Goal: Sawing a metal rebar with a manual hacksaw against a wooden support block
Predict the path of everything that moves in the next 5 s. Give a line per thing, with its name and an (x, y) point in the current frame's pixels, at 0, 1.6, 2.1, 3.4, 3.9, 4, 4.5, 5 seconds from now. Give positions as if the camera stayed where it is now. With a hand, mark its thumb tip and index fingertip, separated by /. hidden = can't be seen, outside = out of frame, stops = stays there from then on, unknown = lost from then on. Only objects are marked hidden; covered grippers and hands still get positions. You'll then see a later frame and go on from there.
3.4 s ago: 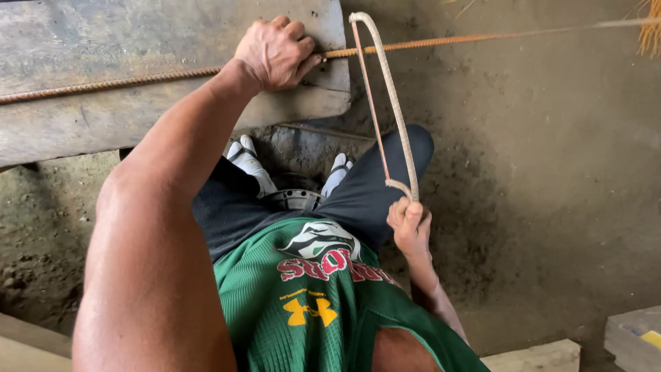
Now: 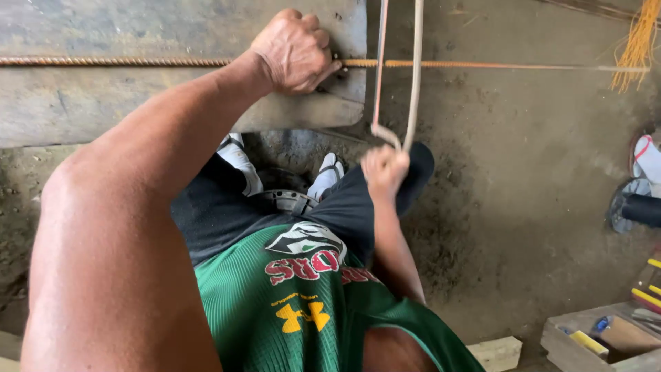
hacksaw with bent rebar frame: (409, 67) (399, 111) (406, 43) (394, 125) (396, 62) (393, 87) (406, 40) (410, 20)
left hand: (343, 71)/(306, 64) (337, 67)/(302, 60) (339, 66)/(324, 18) (339, 68)/(337, 10) (337, 66)/(337, 8) (338, 67)/(338, 9) stops
right hand: (384, 159)/(382, 179) (390, 209)/(386, 222) (406, 134)/(380, 146) (389, 221)/(386, 230) (385, 155)/(375, 155) (377, 192)/(374, 195) (395, 131)/(375, 149) (392, 124)/(372, 147)

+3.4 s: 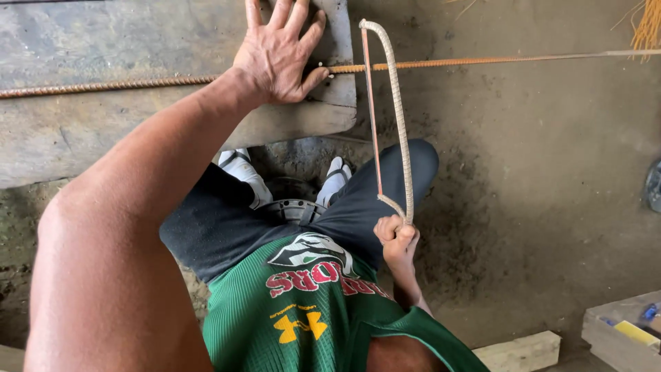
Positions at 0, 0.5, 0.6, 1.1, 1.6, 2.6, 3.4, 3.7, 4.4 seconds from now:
hacksaw with bent rebar frame: (393, 122) (390, 58) (389, 84) (394, 34) (394, 14) (392, 6) (391, 7) outside (384, 11)
right hand: (397, 220)/(395, 229) (388, 153)/(378, 154) (383, 190)/(380, 194) (392, 128)/(375, 148) (388, 122)/(370, 146) (381, 117)/(361, 142) (389, 114)/(365, 143) (374, 109)/(368, 118) (372, 114)/(372, 117)

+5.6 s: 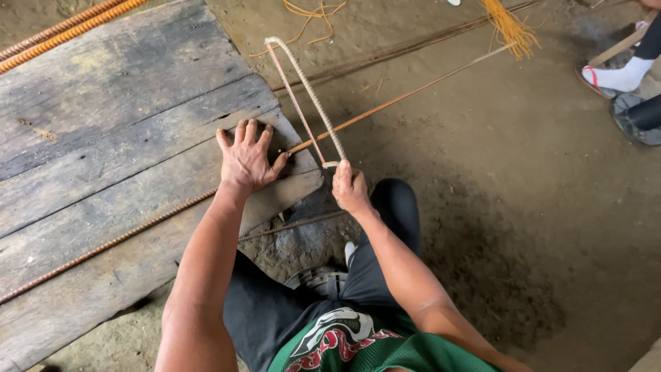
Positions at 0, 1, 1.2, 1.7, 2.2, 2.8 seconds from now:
hacksaw with bent rebar frame: (309, 103) (304, 104) (306, 108) (314, 141) (347, 178) (329, 146)
right hand: (339, 174)/(340, 165) (345, 179)/(341, 178) (337, 175)/(339, 172) (351, 208)/(352, 206) (389, 241)/(393, 248) (378, 208)/(367, 204)

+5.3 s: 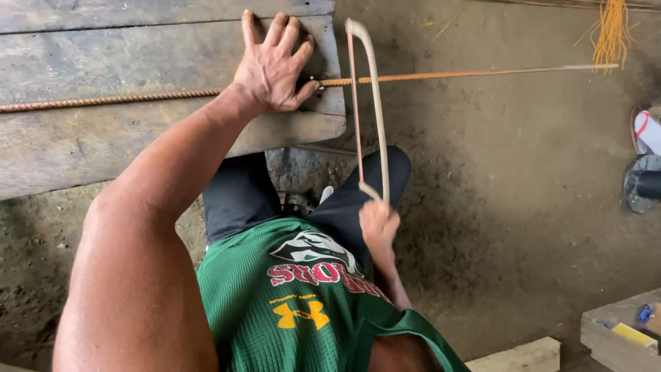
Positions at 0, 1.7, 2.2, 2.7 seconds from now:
hacksaw with bent rebar frame: (374, 114) (379, 20) (367, 113) (365, 17)
right hand: (379, 203)/(379, 206) (375, 121)/(355, 147) (376, 199)/(373, 194) (372, 133)/(372, 124)

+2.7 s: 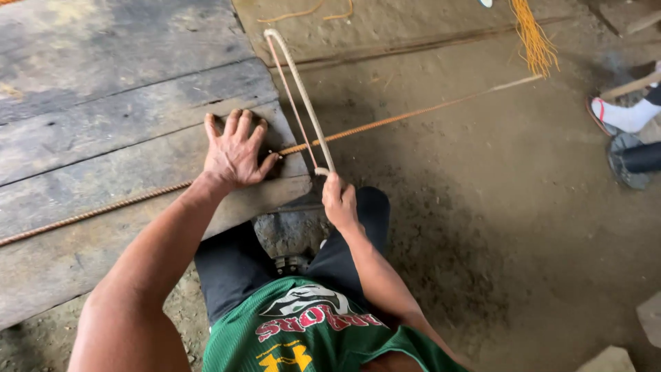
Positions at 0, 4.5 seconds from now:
hacksaw with bent rebar frame: (304, 103) (351, 185)
right hand: (337, 189)/(335, 181) (380, 262)/(380, 274)

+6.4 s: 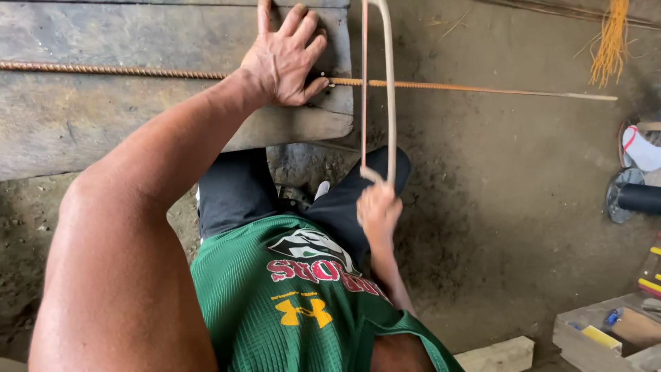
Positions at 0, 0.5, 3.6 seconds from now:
hacksaw with bent rebar frame: (385, 93) (385, 46) (385, 37)
right hand: (392, 193)/(380, 189) (376, 151)/(372, 161) (384, 123)/(375, 131)

